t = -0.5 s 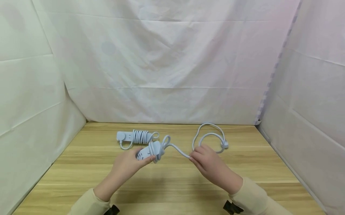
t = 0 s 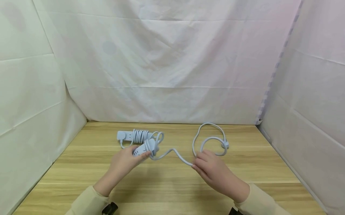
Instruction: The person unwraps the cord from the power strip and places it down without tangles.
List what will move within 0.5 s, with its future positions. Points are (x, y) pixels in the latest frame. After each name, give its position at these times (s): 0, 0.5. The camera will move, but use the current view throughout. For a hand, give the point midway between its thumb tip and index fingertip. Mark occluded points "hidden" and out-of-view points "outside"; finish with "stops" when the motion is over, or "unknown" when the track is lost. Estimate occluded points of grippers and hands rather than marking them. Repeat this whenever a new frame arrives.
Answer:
right hand: (194, 168) (199, 161)

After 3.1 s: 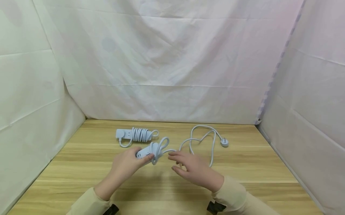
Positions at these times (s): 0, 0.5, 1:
right hand: (170, 163) (160, 166) (164, 170)

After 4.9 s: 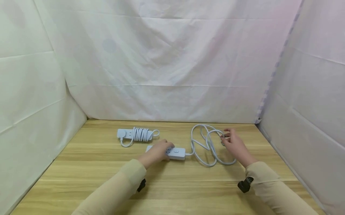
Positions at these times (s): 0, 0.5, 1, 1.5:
left hand: (172, 155) (172, 153) (167, 150) (159, 152)
right hand: (224, 135) (207, 151) (201, 154) (202, 158)

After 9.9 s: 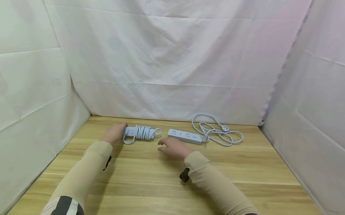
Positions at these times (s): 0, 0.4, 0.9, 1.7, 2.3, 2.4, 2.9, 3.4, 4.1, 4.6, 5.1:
white power strip with coiled cord: (139, 132) (139, 132) (140, 133) (143, 130) (146, 125) (147, 124) (150, 124) (155, 124) (163, 128) (164, 131) (163, 132)
left hand: (124, 130) (123, 131) (123, 136) (131, 133) (139, 129) (139, 129) (144, 129) (147, 132) (157, 133) (158, 137) (158, 139)
right hand: (158, 147) (151, 146) (152, 146) (149, 139) (146, 131) (146, 130) (146, 128) (149, 132) (153, 139) (156, 142) (157, 141)

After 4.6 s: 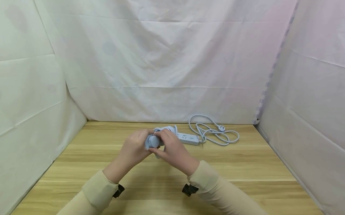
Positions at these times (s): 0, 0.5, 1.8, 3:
white power strip with coiled cord: (160, 133) (159, 133) (157, 131) (152, 129)
left hand: (155, 139) (155, 141) (150, 138) (145, 135)
right hand: (152, 144) (153, 143) (157, 148) (165, 164)

